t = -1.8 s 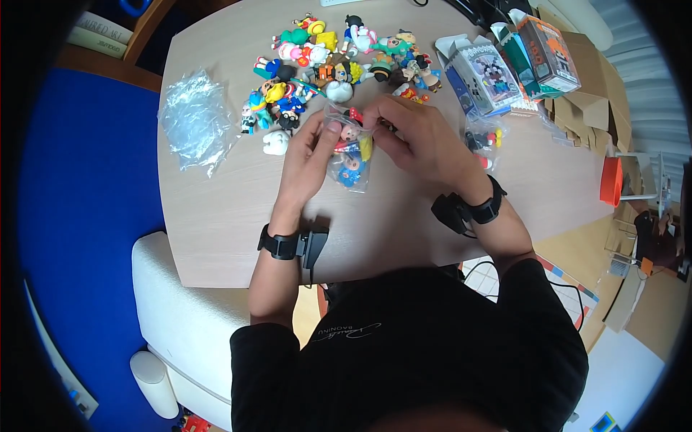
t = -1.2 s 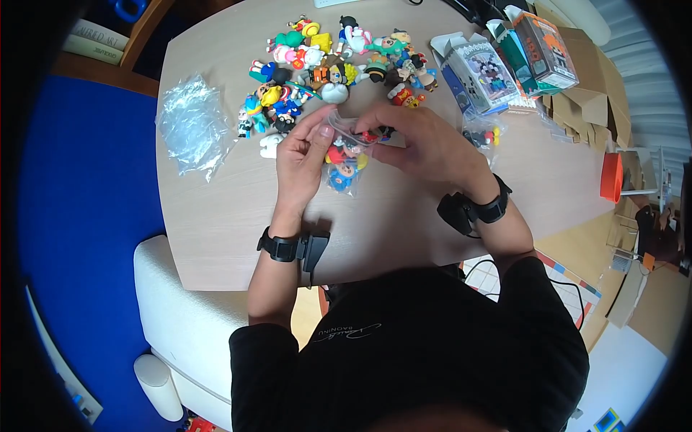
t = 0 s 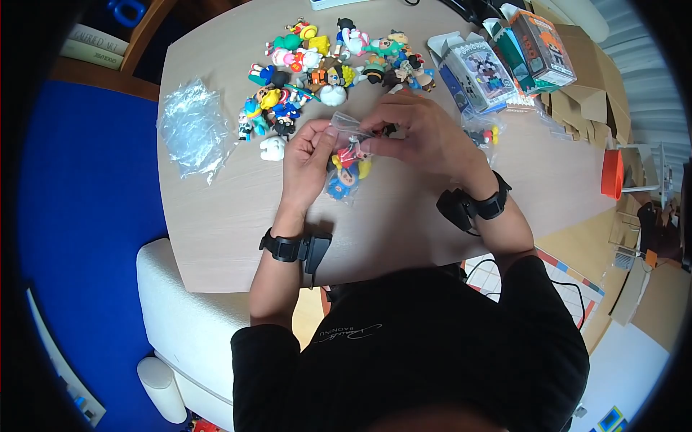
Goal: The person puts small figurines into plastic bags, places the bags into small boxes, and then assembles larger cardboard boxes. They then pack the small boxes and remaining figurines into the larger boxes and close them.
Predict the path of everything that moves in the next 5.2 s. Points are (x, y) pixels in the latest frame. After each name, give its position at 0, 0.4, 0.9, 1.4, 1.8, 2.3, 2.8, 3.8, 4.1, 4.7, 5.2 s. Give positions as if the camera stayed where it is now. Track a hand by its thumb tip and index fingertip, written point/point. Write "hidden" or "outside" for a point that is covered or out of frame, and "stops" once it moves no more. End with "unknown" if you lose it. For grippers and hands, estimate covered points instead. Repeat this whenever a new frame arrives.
clear zip bag with Minnie Mouse and other figurines: (346, 160) (344, 158) (348, 165) (355, 173) (356, 171) (350, 166) (357, 172) (352, 182) (360, 186) (380, 186) (379, 204)
left hand: (331, 130)/(340, 127) (322, 123)/(332, 120) (330, 129)/(339, 124) (342, 134)/(350, 130) (341, 135)/(347, 129) (329, 145)/(338, 108) (336, 153)/(346, 122) (331, 144)/(327, 136) (331, 142)/(330, 132) (360, 151)/(354, 137) (361, 165)/(355, 143)
right hand: (373, 146)/(373, 131) (376, 141)/(368, 127) (384, 157)/(363, 133) (377, 170)/(355, 146) (380, 171)/(358, 148) (372, 159)/(353, 133) (377, 141)/(374, 136) (385, 154)/(381, 142) (388, 158)/(386, 154) (409, 173)/(405, 161) (404, 184)/(396, 177)

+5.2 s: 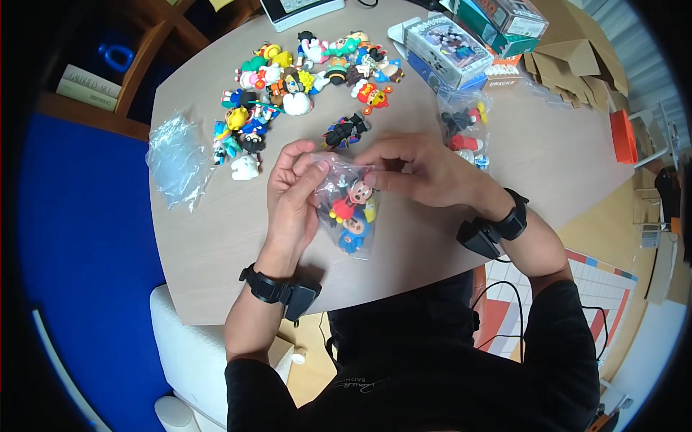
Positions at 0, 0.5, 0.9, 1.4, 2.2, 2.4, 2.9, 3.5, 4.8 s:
clear zip bag with Minnie Mouse and other figurines: (349, 206) (353, 216) (354, 215) (352, 200) (353, 206) (354, 209) (351, 205) (354, 216) (342, 190)
left hand: (322, 165)/(314, 143) (355, 193)/(366, 177) (349, 178)/(363, 182) (329, 169)/(346, 172) (333, 172)/(352, 171) (336, 173)/(354, 176) (330, 168)/(347, 171) (339, 174)/(353, 182) (304, 160)/(324, 166)
right hand: (374, 178)/(364, 171) (381, 197)/(382, 188) (383, 200)/(395, 191) (379, 192)/(386, 175) (393, 198)/(395, 184) (394, 202)/(401, 189) (399, 174)/(402, 169) (396, 206)/(401, 194) (376, 171)/(361, 139)

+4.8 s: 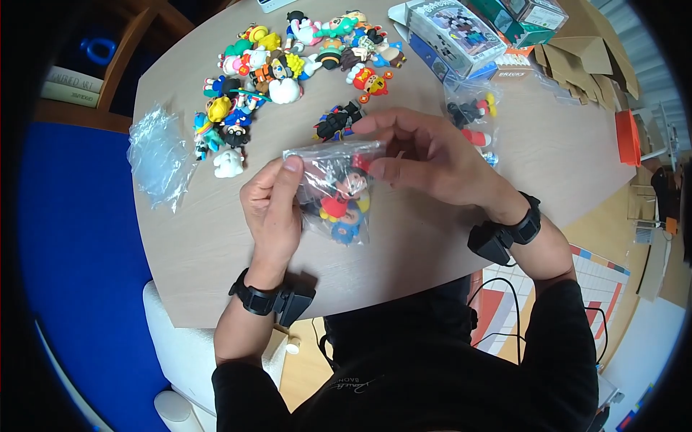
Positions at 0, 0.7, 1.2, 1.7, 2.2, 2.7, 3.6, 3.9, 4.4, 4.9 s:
clear zip bag with Minnie Mouse and other figurines: (336, 192) (362, 181) (433, 128) (455, 135) (449, 151) (467, 130) stops
clear zip bag: hidden hidden hidden hidden hidden hidden (156, 158) (160, 161) (337, 162) (329, 175)
left hand: (292, 159)/(315, 165) (287, 163)/(315, 163) (277, 151)/(305, 153) (277, 148)/(308, 154) (312, 156)/(335, 161) (329, 165)/(347, 164) (168, 164)/(150, 152) (153, 168)/(148, 165) (269, 172)/(287, 157) (261, 183)/(252, 167)
right hand: (377, 173)/(359, 134) (396, 141)/(395, 148) (463, 84)/(458, 80) (481, 85)/(479, 80) (433, 114)/(425, 97) (429, 130)/(413, 99) (409, 156)/(388, 129) (403, 161)/(383, 137) (413, 126)/(385, 110) (376, 179)/(364, 176)

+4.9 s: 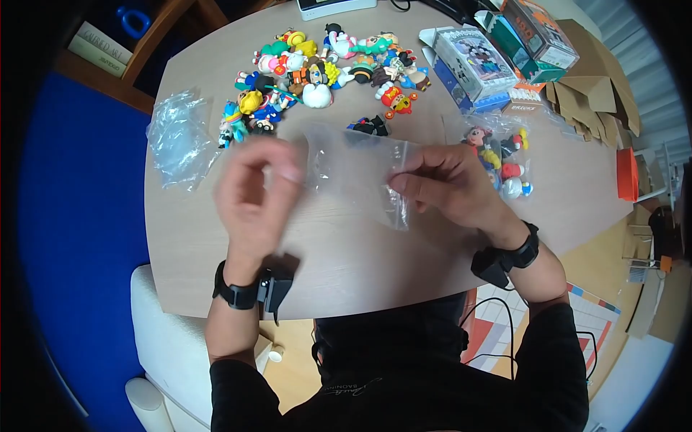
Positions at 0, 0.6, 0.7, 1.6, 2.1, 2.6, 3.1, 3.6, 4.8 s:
clear zip bag: (357, 176) (336, 177) (336, 175) (319, 149) (339, 161) (337, 166) (343, 171) (347, 171) (344, 183)
black figurine with blue and red trim: (369, 129) (369, 129) (369, 129) (377, 144) (378, 159) (376, 176) (374, 172) (370, 169) (338, 196)
left hand: (294, 172)/(289, 155) (368, 229)/(353, 219) (369, 225)/(354, 217) (335, 169)/(319, 179) (349, 174)/(351, 181) (354, 182)/(350, 183) (358, 181)/(358, 181) (353, 175)/(353, 175) (369, 199)/(367, 197)
right hand: (398, 186)/(387, 182) (374, 206)/(363, 200) (376, 203)/(365, 199) (399, 160)/(380, 127) (407, 178)/(387, 145) (394, 191)/(380, 170) (383, 193)/(390, 170) (383, 187)/(392, 158) (377, 202)/(377, 184)

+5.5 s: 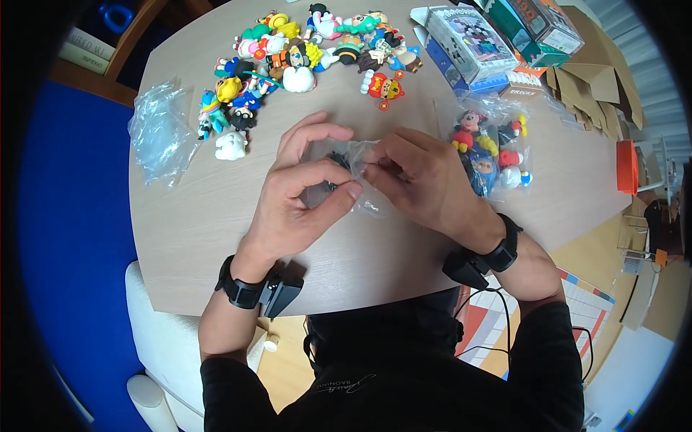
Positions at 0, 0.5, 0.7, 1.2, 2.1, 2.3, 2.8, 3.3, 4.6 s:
clear zip bag: (342, 176) (341, 180) (349, 173) (367, 186) (342, 165) (338, 166) (324, 171) (314, 193) (303, 198)
black figurine with blue and red trim: (334, 170) (318, 186) (304, 173) (328, 185) (318, 205) (315, 207) (305, 210) (309, 222) (298, 226)
red and yellow tiger figurine: (383, 86) (383, 86) (383, 86) (383, 86) (378, 87) (378, 83) (370, 75) (329, 124) (316, 178)
left hand: (354, 195)/(352, 190) (355, 199)/(353, 194) (330, 164)/(334, 160) (322, 146)/(333, 124) (317, 148)/(318, 162) (318, 146)/(320, 162) (292, 129)/(300, 101) (288, 131)/(294, 124) (287, 133)/(300, 125)
right hand: (372, 173)/(375, 160) (381, 191)/(361, 183) (385, 174)/(367, 164) (416, 183)/(377, 190) (392, 87)/(387, 65) (383, 95)/(390, 72) (378, 102)/(366, 60) (353, 145)/(339, 113) (325, 185)/(320, 154)

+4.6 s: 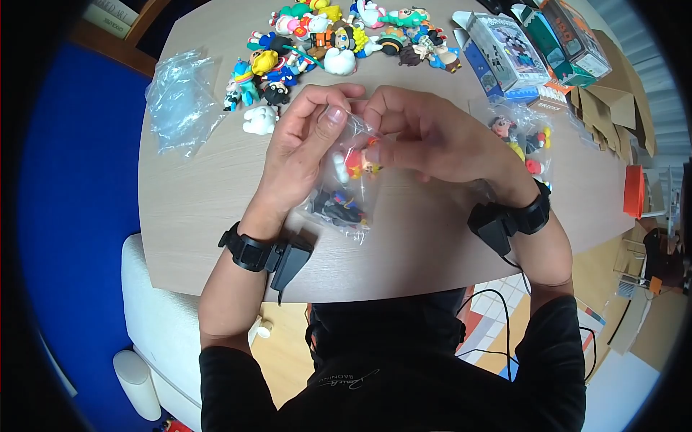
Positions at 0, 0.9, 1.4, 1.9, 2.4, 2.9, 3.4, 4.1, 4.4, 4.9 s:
clear zip bag: (346, 179) (357, 167) (366, 170) (375, 166) (364, 167) (365, 164) (365, 163) (373, 170) stops
black figurine with blue and red trim: (337, 207) (350, 202) (359, 202) (364, 201) (359, 206) stops
red and yellow tiger figurine: (358, 161) (372, 155) (373, 171) (383, 164) (372, 165) (370, 163) (370, 162) (377, 167) stops
beige pig figurine in blue clothes: (446, 58) (446, 58) (446, 58) hidden hidden hidden (442, 66) (375, 90) (379, 100) (386, 111)
brown-haired figurine in dark clothes: (417, 54) (417, 54) (417, 54) (417, 54) (420, 58) (421, 70) (402, 68) stops
left hand: (338, 110)/(350, 105) (333, 104)/(344, 102) (333, 102)/(345, 100) (337, 104)/(350, 104) (340, 108)/(346, 106) (348, 117)/(353, 115) (349, 118)/(356, 116) (357, 139)/(368, 130) (354, 139)/(364, 130) (351, 136)/(360, 126)
right hand: (372, 168)/(367, 137) (384, 126)/(386, 119) (386, 145)/(399, 138) (425, 96)/(417, 73) (437, 62)/(427, 32) (435, 77)/(440, 64) (451, 74)/(436, 51) (390, 94)/(369, 67) (394, 105)/(383, 71) (403, 110)/(387, 83)

